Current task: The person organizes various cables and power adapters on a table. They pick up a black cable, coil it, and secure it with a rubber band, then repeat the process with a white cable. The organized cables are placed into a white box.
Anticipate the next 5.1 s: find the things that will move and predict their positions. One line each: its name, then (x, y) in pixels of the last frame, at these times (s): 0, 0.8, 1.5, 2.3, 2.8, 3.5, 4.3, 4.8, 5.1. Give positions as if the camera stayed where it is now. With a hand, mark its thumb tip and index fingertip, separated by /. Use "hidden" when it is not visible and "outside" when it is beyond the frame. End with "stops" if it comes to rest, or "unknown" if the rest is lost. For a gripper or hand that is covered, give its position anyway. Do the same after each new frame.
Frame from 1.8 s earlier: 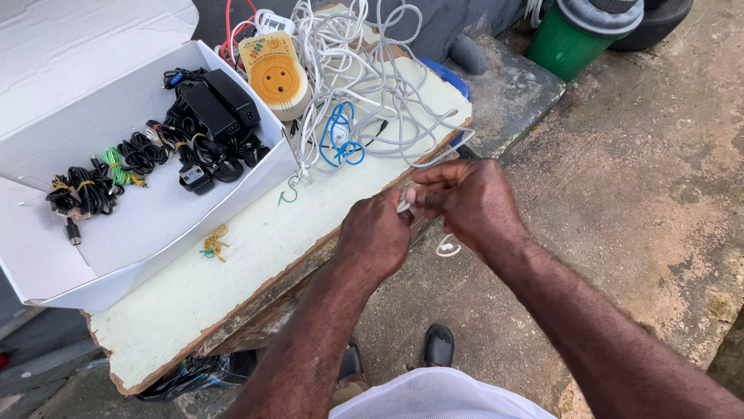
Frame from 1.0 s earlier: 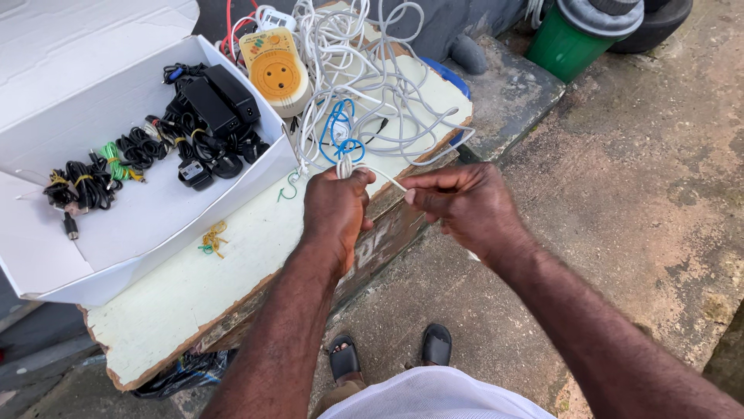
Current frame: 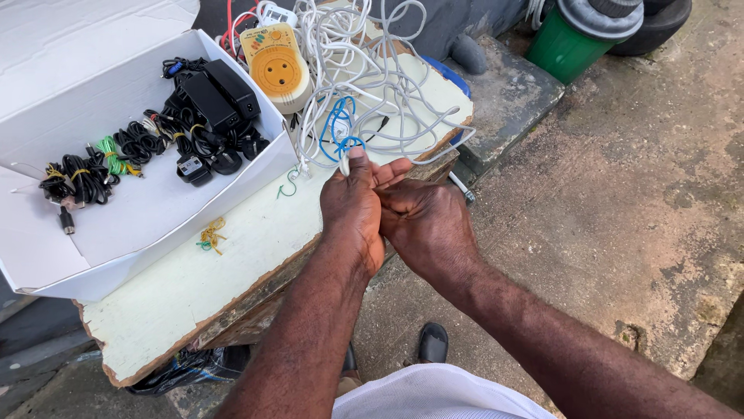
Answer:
white charging cable: (345, 168) (350, 200) (422, 208) (416, 223) (353, 171) (345, 177) (343, 222) (320, 201) (348, 195)
left hand: (353, 147)/(382, 171) (344, 168)/(360, 181) (435, 217)/(433, 219) (438, 239)/(424, 240) (362, 155)/(374, 178) (351, 158)/(372, 174) (316, 157)/(342, 170) (307, 154)/(331, 168) (350, 168)/(368, 186)
right hand: (375, 212)/(376, 208) (402, 212)/(396, 194) (434, 208)/(422, 195) (422, 213)/(415, 206) (409, 200)/(394, 182) (383, 214)/(375, 199) (403, 214)/(396, 201) (397, 224)/(379, 208) (397, 207)/(384, 195)

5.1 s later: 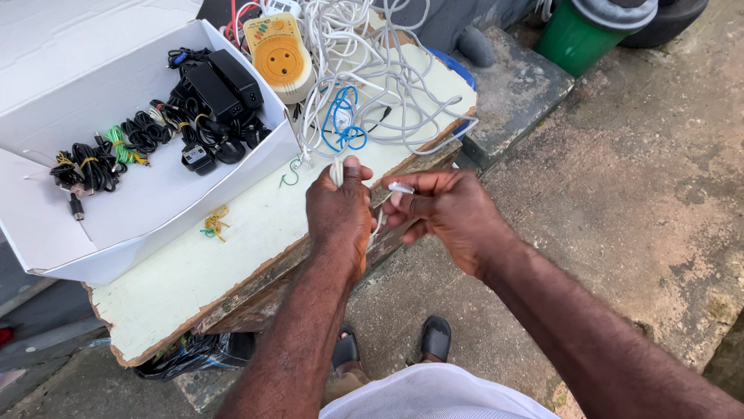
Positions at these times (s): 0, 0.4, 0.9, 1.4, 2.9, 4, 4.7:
white charging cable: (348, 186) (363, 184) (390, 193) (396, 219) (245, 236) (253, 185) (279, 142)
yellow rubber band: hidden hidden hidden hidden hidden (284, 172) (331, 131)
left hand: (350, 159)/(368, 178) (367, 158)/(381, 167) (402, 212)/(415, 193) (383, 237)/(375, 212) (241, 248)/(240, 226) (273, 182)/(269, 185) (308, 134)/(312, 145)
right hand: (396, 198)/(383, 186) (392, 183)/(389, 161) (397, 182)/(394, 165) (397, 214)/(388, 201) (252, 202)/(249, 193) (291, 173)/(293, 174) (351, 127)/(347, 126)

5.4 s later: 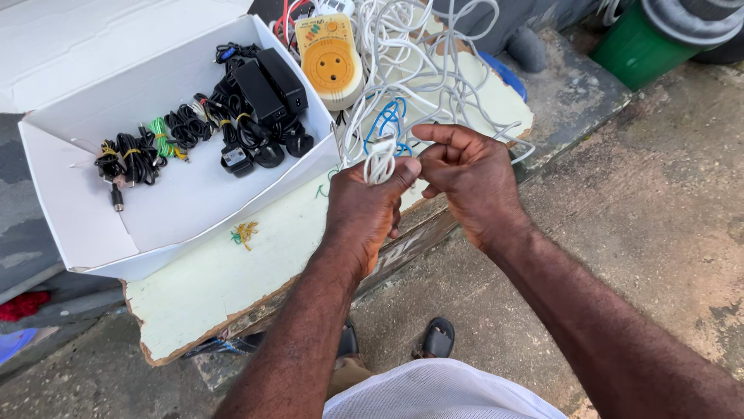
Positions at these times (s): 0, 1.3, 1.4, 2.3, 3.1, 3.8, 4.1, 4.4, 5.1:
white charging cable: (379, 163) (343, 188) (341, 185) (337, 184) (323, 191) (376, 196) (367, 195) (351, 183) (369, 198)
yellow rubber band: hidden (353, 199) (352, 198) (371, 188) (360, 203) (382, 197) (367, 194) (375, 217) (383, 215)
left hand: (411, 164)/(409, 174) (366, 215)/(358, 218) (359, 200)/(357, 210) (350, 179)/(348, 182) (312, 163)/(351, 173) (381, 208)/(378, 227) (369, 207)/(354, 187) (337, 172)/(359, 194) (359, 194)/(365, 199)
right hand: (416, 165)/(413, 136) (365, 204)/(342, 180) (365, 210)/(343, 178) (382, 193)/(363, 173) (396, 217)/(374, 198) (391, 197)/(387, 162) (383, 198)/(383, 155) (367, 202)/(370, 173) (380, 190)/(376, 192)

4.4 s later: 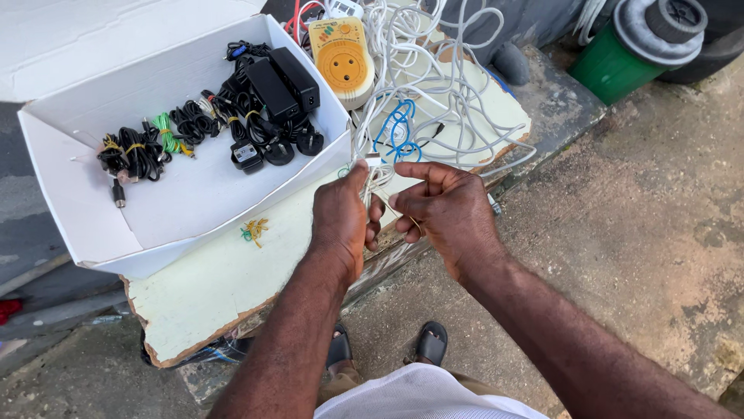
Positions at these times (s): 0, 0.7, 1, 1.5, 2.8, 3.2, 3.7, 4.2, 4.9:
white charging cable: (373, 183) (394, 196) (403, 194) (373, 174) (389, 195) (394, 185) (397, 184) (398, 186) (370, 169)
yellow rubber band: (401, 214) (409, 212) (416, 209) (408, 181) (387, 197) hidden hidden hidden (389, 178)
left hand: (359, 171)/(380, 193) (384, 192)/(388, 198) (405, 178)/(406, 208) (369, 148)/(381, 164) (394, 206)/(387, 211) (395, 179)/(399, 188) (397, 169)/(402, 186) (400, 173)/(391, 188) (359, 140)/(370, 158)
right hand: (395, 199)/(395, 172) (406, 188)/(400, 190) (411, 183)/(405, 186) (461, 169)/(444, 131) (399, 192)/(395, 152) (409, 194)/(406, 152) (410, 190)/(409, 149) (409, 193)/(410, 155) (409, 206)/(401, 173)

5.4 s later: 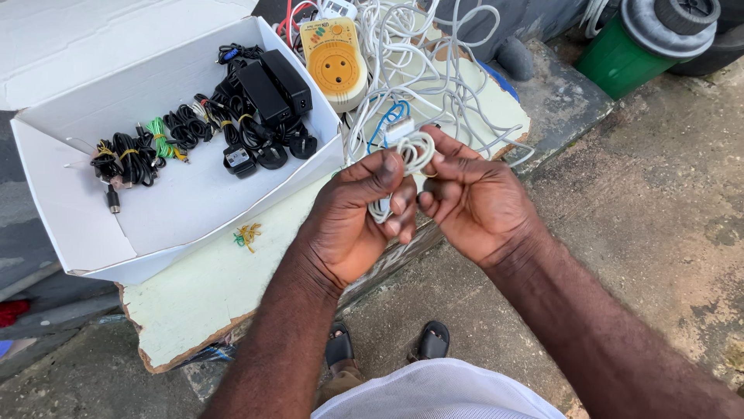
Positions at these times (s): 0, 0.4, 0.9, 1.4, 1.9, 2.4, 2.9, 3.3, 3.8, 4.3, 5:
white charging cable: (402, 169) (395, 173) (378, 204) (411, 207) (398, 191) (413, 205) (438, 204) (448, 214) (435, 226) (289, 233) (179, 218)
yellow rubber band: (423, 173) hidden hidden hidden hidden hidden (442, 201) (451, 213) (370, 223) (291, 232) (177, 219)
left hand: (384, 156)/(406, 166) (389, 173)/(402, 183) (386, 210)/(378, 210) (409, 226)/(408, 221) (397, 181)/(406, 189) (414, 186)/(420, 196) (432, 196)/(423, 195) (441, 206)/(437, 209) (426, 228)/(418, 226) (276, 222)/(261, 214) (175, 224)/(156, 215)
right hand: (439, 156)/(422, 131) (429, 165)/(412, 142) (397, 171)/(391, 140) (432, 173)/(428, 138) (422, 197)/(411, 153) (428, 185)/(435, 148) (450, 181)/(445, 157) (459, 187)/(449, 171) (435, 220)/(429, 200) (318, 226)/(309, 217) (209, 214)/(208, 197)

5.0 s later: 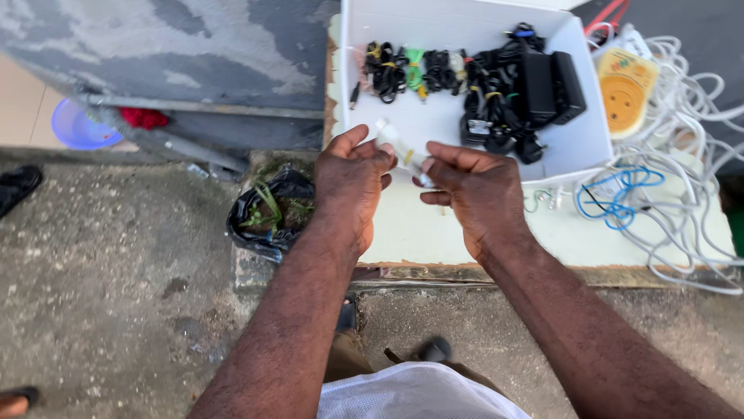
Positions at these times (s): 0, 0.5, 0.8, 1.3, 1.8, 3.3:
white charging cable: (406, 155) (381, 143) (393, 134) (393, 128) (383, 123) (388, 112)
yellow rubber band: (408, 156) (383, 144) (393, 130) hidden hidden (388, 113)
left hand: (392, 155)/(367, 132) (380, 144)/(372, 123) (393, 139)/(376, 117) (381, 133)/(376, 116) (389, 121)/(370, 123) (364, 104)/(441, 119)
right hand: (427, 167)/(427, 150) (393, 153)/(389, 142) (404, 142)/(401, 132) (400, 152)/(396, 138) (394, 147)/(383, 136) (575, 135)/(505, 127)

